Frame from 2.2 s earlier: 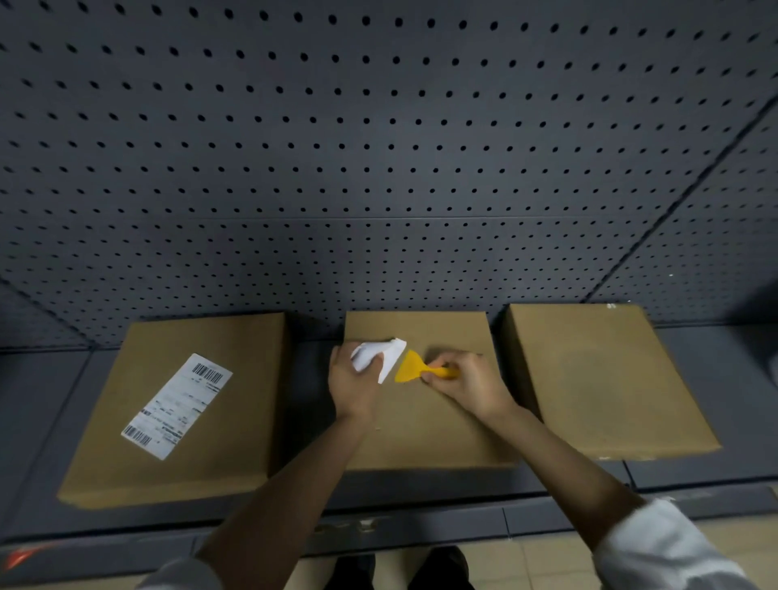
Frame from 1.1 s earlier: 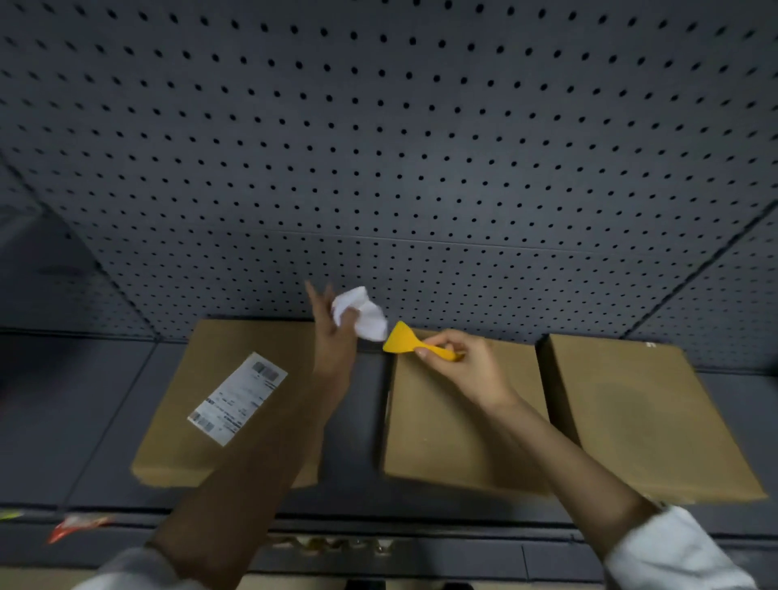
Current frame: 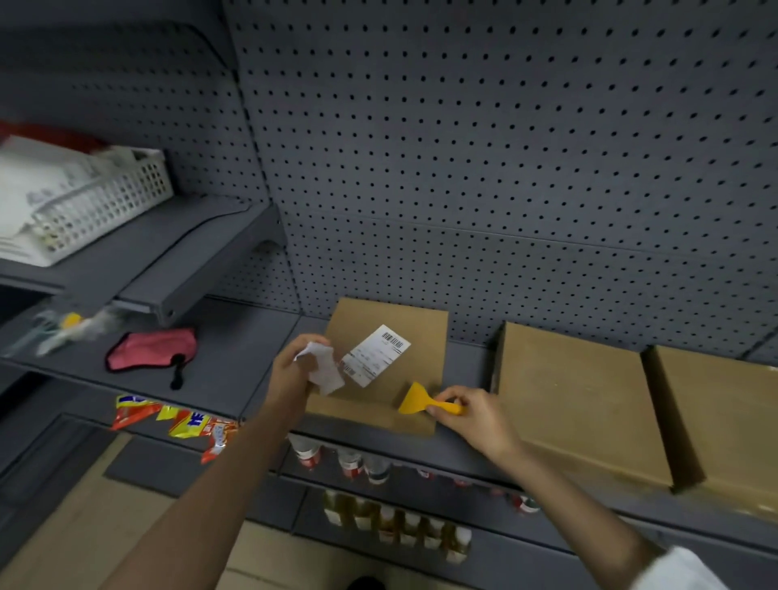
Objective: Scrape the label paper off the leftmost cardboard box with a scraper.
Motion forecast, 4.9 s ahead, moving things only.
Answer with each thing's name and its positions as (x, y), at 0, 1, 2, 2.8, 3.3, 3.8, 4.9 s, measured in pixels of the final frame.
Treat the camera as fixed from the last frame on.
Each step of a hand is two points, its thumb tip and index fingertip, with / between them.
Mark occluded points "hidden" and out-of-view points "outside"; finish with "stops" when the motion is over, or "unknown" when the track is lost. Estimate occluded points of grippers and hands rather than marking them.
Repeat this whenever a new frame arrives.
yellow plastic scraper: (423, 401) (381, 383) (374, 377) (375, 378) (375, 388) (377, 384) (358, 366)
crumpled white label paper: (322, 366) (350, 369) (348, 364) (354, 368) (354, 359) (350, 346) (349, 342)
left hand: (318, 355)/(330, 350) (351, 405)/(367, 368) (355, 387)/(364, 367) (351, 370)/(360, 369) (358, 361)/(360, 361) (358, 347)/(358, 350) (362, 342)/(355, 345)
right hand: (429, 410)/(435, 408) (380, 388)/(393, 388) (373, 383)/(386, 387) (371, 386)/(385, 389) (375, 394)/(391, 394) (374, 387)/(386, 389) (357, 382)/(368, 376)

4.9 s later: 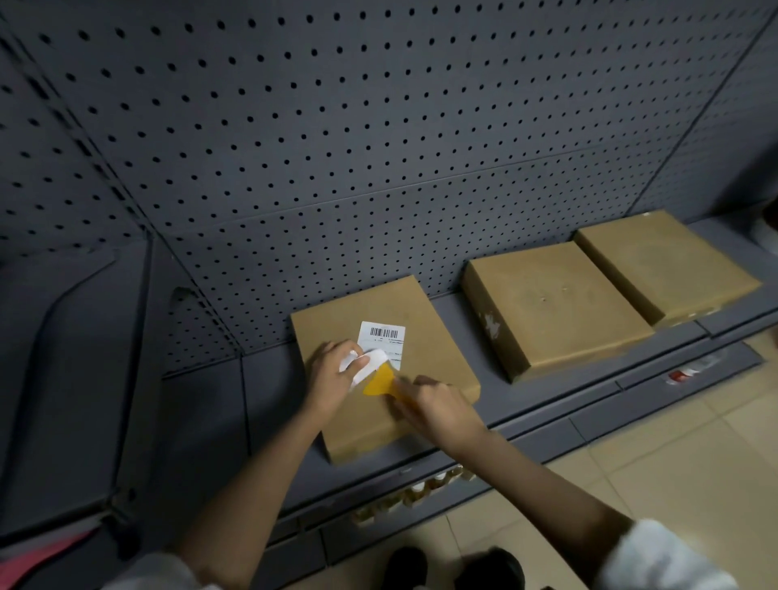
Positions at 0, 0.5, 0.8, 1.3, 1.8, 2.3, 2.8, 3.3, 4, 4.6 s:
yellow plastic scraper: (383, 382) (387, 389) (362, 362) (399, 379) (418, 389) (420, 387) (411, 353) (411, 354) (413, 353) (405, 354)
crumpled white label paper: (349, 361) (335, 340) (336, 339) (321, 324) (317, 283) (333, 327) (359, 360) stops
white barcode shipping label: (379, 348) (375, 344) (378, 341) (368, 335) (365, 329) (382, 341) stops
left hand: (364, 353)/(357, 361) (351, 333)/(347, 339) (353, 333)/(349, 336) (333, 314)/(332, 324) (325, 272)/(322, 254) (341, 322)/(356, 315) (393, 382)/(379, 342) (399, 382)/(376, 343) stops
right hand: (398, 401)/(397, 386) (399, 403)/(398, 386) (380, 377)/(379, 354) (417, 400)/(409, 377) (433, 408)/(431, 387) (434, 404)/(431, 383) (423, 361)/(418, 348) (419, 363)/(414, 351) (424, 359)/(420, 347) (415, 363)/(413, 351)

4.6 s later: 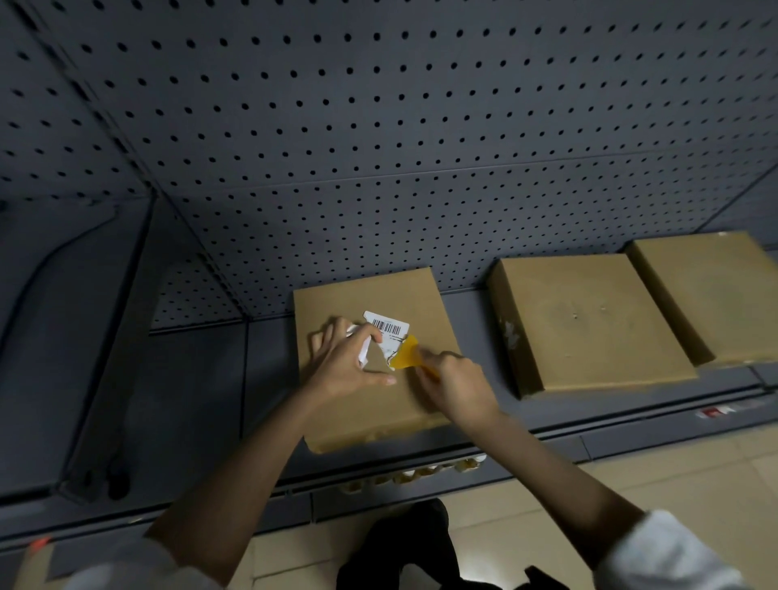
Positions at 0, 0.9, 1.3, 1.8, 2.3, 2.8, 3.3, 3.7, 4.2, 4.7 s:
yellow plastic scraper: (408, 355) (407, 358) (410, 356) (430, 350) (424, 360) (424, 359) (424, 358) (422, 356) (408, 355) (408, 352)
crumpled white label paper: (362, 349) (362, 350) (362, 351) (366, 343) (366, 344) (367, 342) (363, 340) (341, 326) (349, 352) (345, 348)
white barcode shipping label: (387, 333) (387, 333) (387, 333) (389, 331) (387, 332) (387, 329) (378, 316) (341, 326) (353, 358) hidden
left hand: (398, 380)/(381, 340) (398, 381)/(380, 342) (398, 381)/(379, 343) (395, 357)/(380, 344) (391, 356)/(379, 348) (388, 347)/(382, 346) (374, 312)/(386, 317) (355, 314)/(349, 319) (351, 337)/(361, 332) (353, 357)/(363, 339)
right hand: (417, 367)/(419, 353) (416, 368)/(416, 362) (418, 366)/(418, 360) (438, 359)/(433, 342) (432, 368)/(435, 366) (432, 367)/(436, 368) (433, 366)/(433, 364) (432, 366)/(425, 346) (417, 364)/(415, 354) (415, 361)/(411, 346)

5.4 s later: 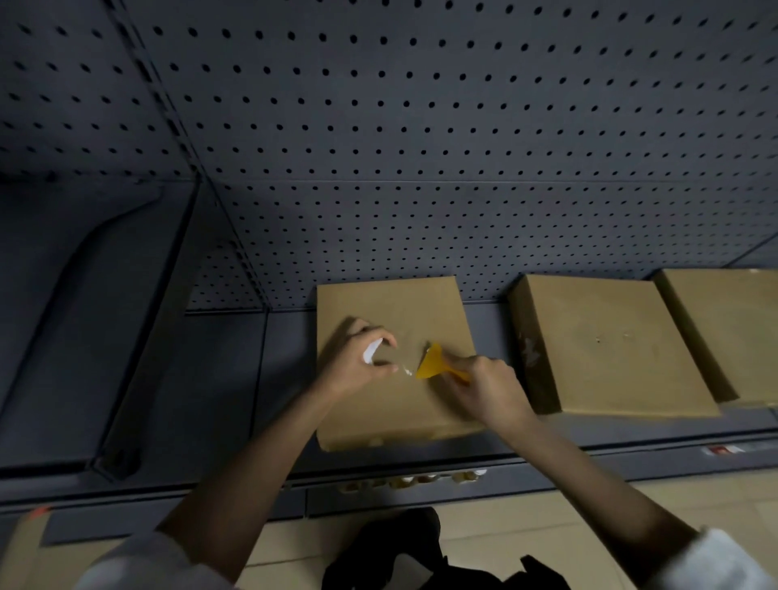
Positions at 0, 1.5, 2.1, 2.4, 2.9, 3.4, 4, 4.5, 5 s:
yellow plastic scraper: (435, 364) (425, 362) (441, 360) (439, 370) (437, 373) (435, 376) (437, 378) (419, 384) (411, 378)
crumpled white label paper: (372, 350) (384, 356) (387, 356) (389, 354) (390, 357) (391, 352) (371, 348) (377, 356) (377, 356)
left hand: (396, 369)/(393, 348) (406, 386)/(399, 363) (406, 373)/(401, 367) (396, 364)/(398, 365) (407, 371)/(402, 366) (388, 365)/(400, 365) (387, 346)/(392, 345) (393, 367)/(395, 362) (392, 367)/(396, 359)
right hand: (439, 372)/(441, 364) (431, 370)/(429, 362) (449, 369)/(445, 349) (446, 382)/(443, 359) (446, 385)/(442, 361) (444, 388)/(440, 365) (449, 393)/(444, 367) (428, 394)/(422, 376) (420, 387)/(414, 373)

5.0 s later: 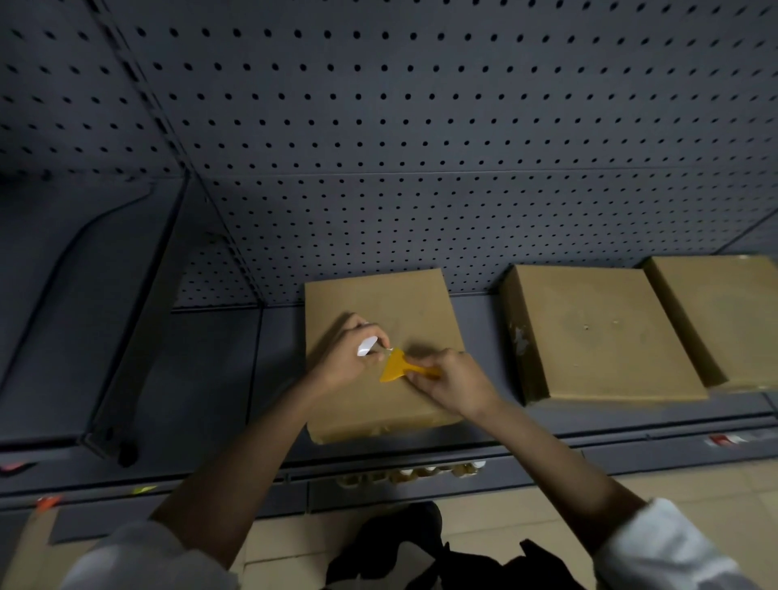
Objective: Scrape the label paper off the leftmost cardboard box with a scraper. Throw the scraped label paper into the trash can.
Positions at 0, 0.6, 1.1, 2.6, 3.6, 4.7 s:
yellow plastic scraper: (400, 366) (429, 373) (433, 377) (411, 318) (628, 395) outside
crumpled white label paper: (367, 346) (375, 347) (363, 338) (371, 325) (545, 364) outside
left hand: (382, 357)/(386, 348) (391, 359)/(392, 357) (377, 341)/(381, 344) (390, 297)/(398, 298) (609, 364)/(603, 365) outside
right hand: (408, 374)/(404, 362) (442, 384)/(435, 361) (444, 388)/(439, 365) (423, 339)/(419, 305) (644, 414)/(643, 375) outside

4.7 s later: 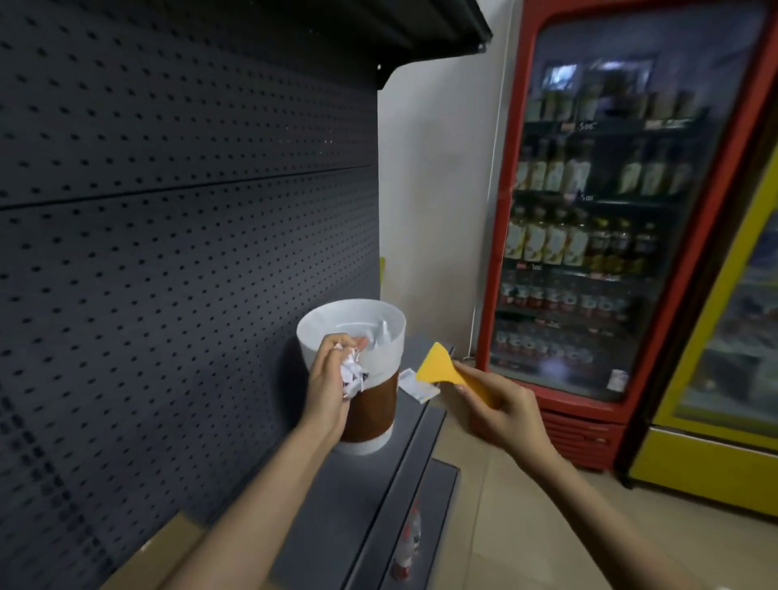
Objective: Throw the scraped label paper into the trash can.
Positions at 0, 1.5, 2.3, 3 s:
yellow plastic scraper: (444, 369) (375, 290) (373, 290) (267, 415)
crumpled white label paper: (350, 371) (354, 331) stops
left hand: (349, 354)/(355, 351) (344, 307)/(346, 321) (328, 309)/(332, 298) (228, 464)/(223, 467)
right hand: (454, 389)/(452, 363) (384, 299)/(378, 285) (382, 299)/(375, 286) (286, 421)/(283, 412)

